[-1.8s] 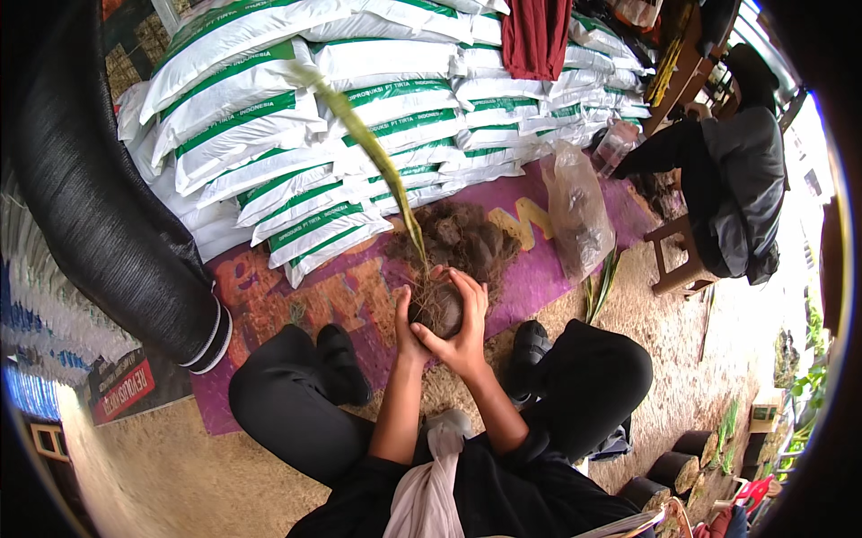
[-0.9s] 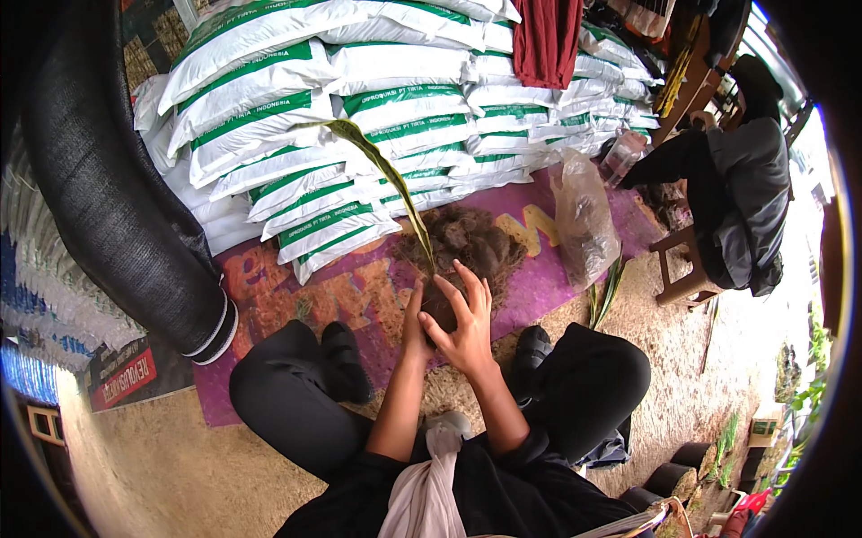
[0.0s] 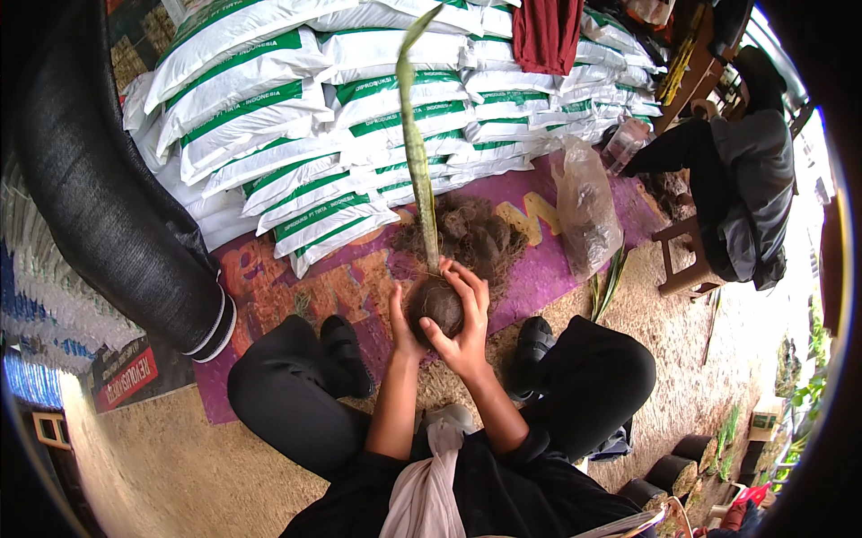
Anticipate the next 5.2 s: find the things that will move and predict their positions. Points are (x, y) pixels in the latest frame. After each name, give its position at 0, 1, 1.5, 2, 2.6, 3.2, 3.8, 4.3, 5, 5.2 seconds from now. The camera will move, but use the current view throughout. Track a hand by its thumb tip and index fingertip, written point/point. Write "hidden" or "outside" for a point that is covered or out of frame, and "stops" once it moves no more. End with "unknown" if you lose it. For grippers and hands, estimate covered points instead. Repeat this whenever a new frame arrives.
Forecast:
snake plant leaf with brown soil ball: (434, 307) (433, 323) (439, 287) (429, 306) (429, 295) (437, 304) (450, 299) (470, 301) (456, 310) (440, 304)
left hand: (394, 279)/(442, 264) (421, 292)/(433, 284) (385, 276)/(413, 260) (398, 285)/(431, 277) (395, 277)/(425, 271) (410, 282)/(437, 280) (415, 276)/(438, 271) (437, 286)/(452, 282) (438, 287)/(457, 286) (422, 283)/(444, 280)
right hand: (421, 320)/(446, 278) (441, 260)/(475, 223) (430, 298)/(454, 257) (414, 320)/(433, 282) (421, 307)/(444, 270) (422, 315)/(447, 276) (439, 302)/(462, 269) (460, 305)/(489, 277) (451, 307)/(470, 278) (425, 309)/(439, 279)

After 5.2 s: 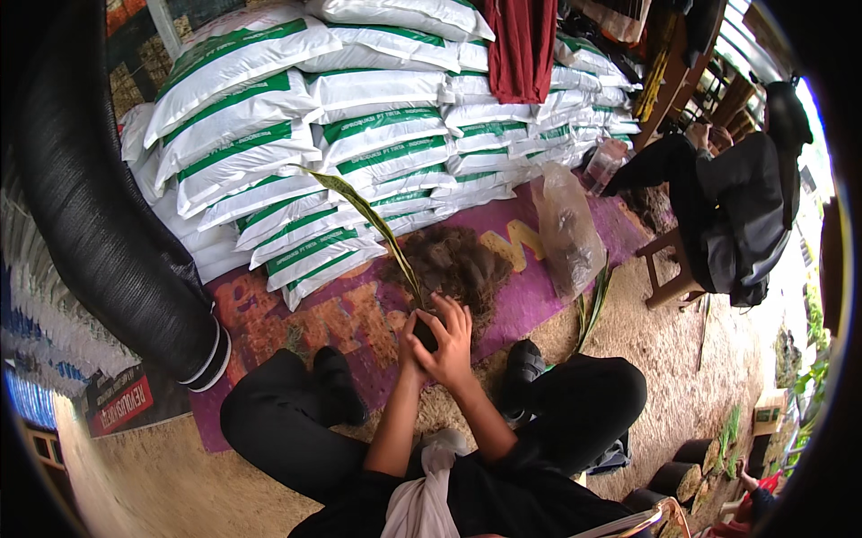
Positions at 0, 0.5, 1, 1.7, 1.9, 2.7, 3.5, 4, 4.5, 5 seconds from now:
snake plant leaf with brown soil ball: (427, 332) (417, 322) (416, 337) (428, 326) (417, 332) (424, 333) (428, 345) (399, 349) stops
left hand: (409, 314)/(430, 310) (378, 311)/(405, 303) (399, 319)/(422, 310) (386, 309)/(410, 296) (387, 315)/(422, 305) (399, 318)/(424, 312) (411, 321)/(424, 324) (379, 330)/(393, 334) stops
right hand: (412, 337)/(424, 308) (404, 336)/(432, 296) (400, 351)/(427, 303) (420, 334)/(440, 300) (409, 342)/(422, 307) (413, 338)/(437, 307) (467, 332)/(467, 323) (426, 315)/(438, 305) (429, 297)/(430, 280) (432, 297)/(436, 281)

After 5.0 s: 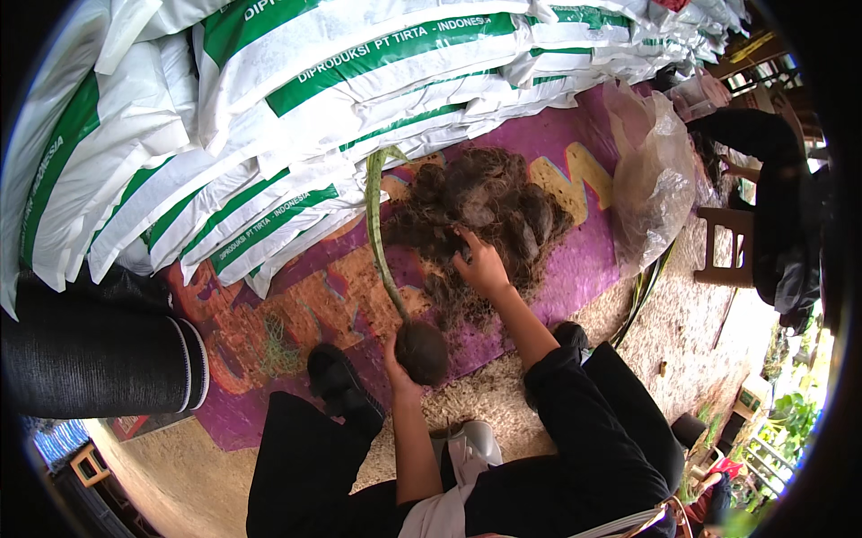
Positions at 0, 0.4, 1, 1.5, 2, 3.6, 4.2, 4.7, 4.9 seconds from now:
snake plant leaf with brown soil ball: (420, 350) (423, 348) (473, 362) (498, 453) (492, 490) (452, 410) (462, 405) (480, 404) (480, 410)
small clump of brown fibrous soil: (457, 247) (455, 258) (505, 349) hidden hidden hidden hidden hidden hidden
left hand: (388, 334)/(408, 324) (387, 332)/(407, 323) (416, 334)/(447, 311) (429, 415)/(481, 371) (435, 452)/(482, 392) (424, 402)/(444, 373) (443, 401)/(448, 360) (446, 393)/(469, 360) (444, 404)/(467, 368)
right hand: (458, 257)/(463, 229) (458, 264)/(462, 239) (484, 366)/(487, 337) (512, 508)/(539, 482) outside/(553, 526) (495, 506)/(564, 450) (619, 527)/(692, 434) (616, 420)/(649, 308) (587, 416)/(667, 308)

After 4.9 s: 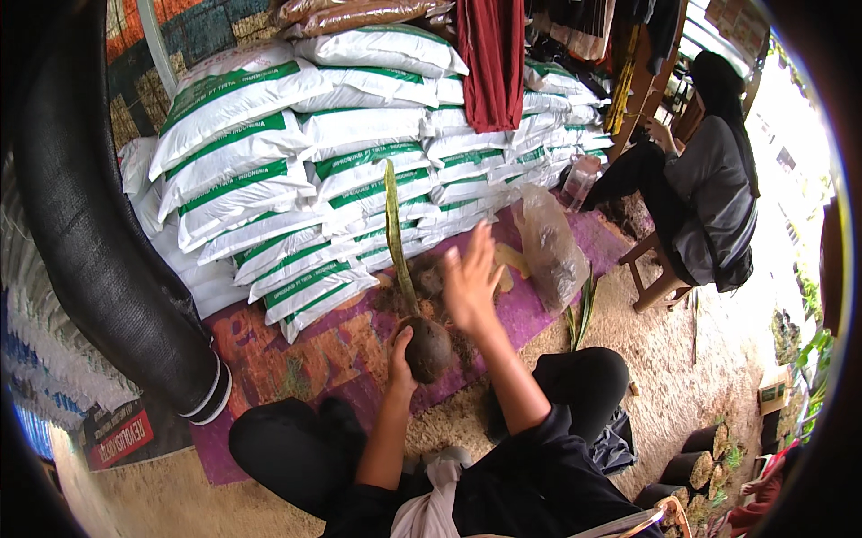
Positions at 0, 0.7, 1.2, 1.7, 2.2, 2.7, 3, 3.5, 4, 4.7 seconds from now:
snake plant leaf with brown soil ball: (427, 347) (422, 346) (416, 349) (419, 355) (416, 346) (430, 332) (417, 344) (407, 339) (416, 327) (441, 330)
left hand: (401, 327)/(416, 319) (393, 326)/(413, 319) (385, 323)/(409, 313) (393, 326)/(411, 317) (383, 324)/(404, 313) (388, 314)/(403, 295) (378, 328)/(418, 307) (373, 323)/(408, 312) (386, 311)/(417, 305) (411, 295)/(443, 294)
right hand: (441, 256)/(473, 228) (428, 255)/(453, 243) (396, 268)/(431, 229) (396, 280)/(428, 246) (414, 289)/(436, 260) (418, 342)/(433, 301) (402, 361)/(426, 302) (396, 357)/(419, 303) (405, 341)/(426, 295) (524, 293)/(526, 258)

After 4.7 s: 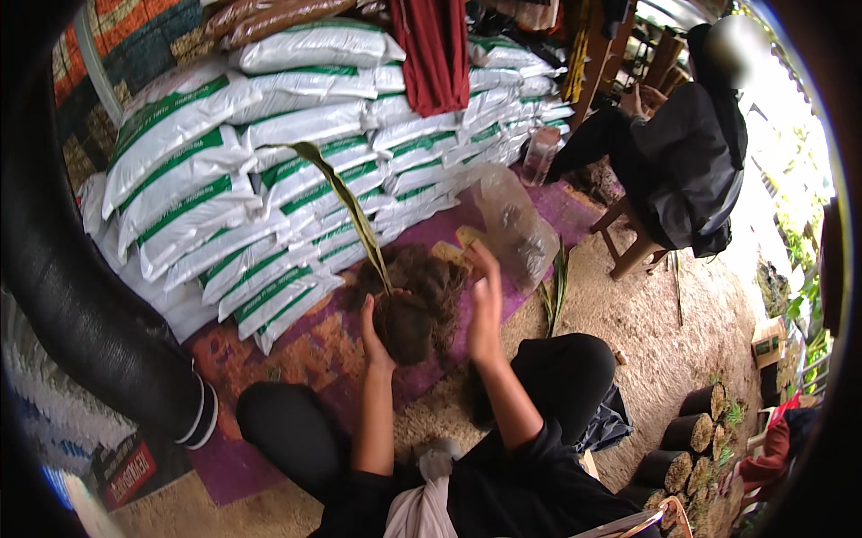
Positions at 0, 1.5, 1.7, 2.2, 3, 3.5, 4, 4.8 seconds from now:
snake plant leaf with brown soil ball: (403, 327) (403, 327) (398, 339) (396, 344) (395, 341) (385, 340) (389, 339) (388, 346)
left hand: (367, 294)/(400, 290) (362, 314)/(375, 297) (362, 316)/(384, 299) (371, 324)/(386, 314) (368, 323)/(383, 312) (356, 323)/(375, 317) (351, 323)/(384, 305) (348, 326)/(383, 303)
right hand: (477, 282)/(479, 243) (393, 323)/(398, 292) (386, 343)/(394, 301) (386, 332)/(391, 305) (383, 345)/(391, 307) (374, 347)/(388, 306) (383, 345)/(393, 303) (381, 353)/(390, 314)

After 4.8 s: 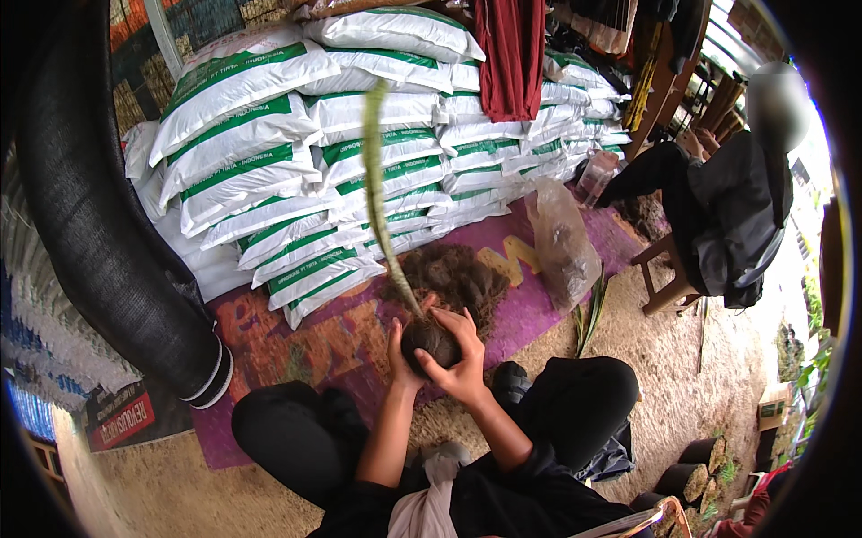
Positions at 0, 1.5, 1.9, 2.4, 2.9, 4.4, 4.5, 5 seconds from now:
snake plant leaf with brown soil ball: (430, 344) (426, 321) (427, 318) (422, 335) (411, 335) (426, 341) (424, 336) (421, 333)
left hand: (391, 318)/(430, 300) (395, 307)/(421, 301) (398, 304)/(427, 293) (389, 312)/(420, 304) (387, 315)/(413, 310) (406, 314)/(430, 305) (401, 311)/(425, 304) (391, 312)/(418, 299)
right hand: (422, 351)/(439, 313) (417, 329)/(443, 291) (410, 331)/(439, 289) (408, 346)/(429, 302) (399, 344)/(413, 310) (409, 348)/(419, 316) (409, 344)/(422, 308) (408, 344)/(428, 302)

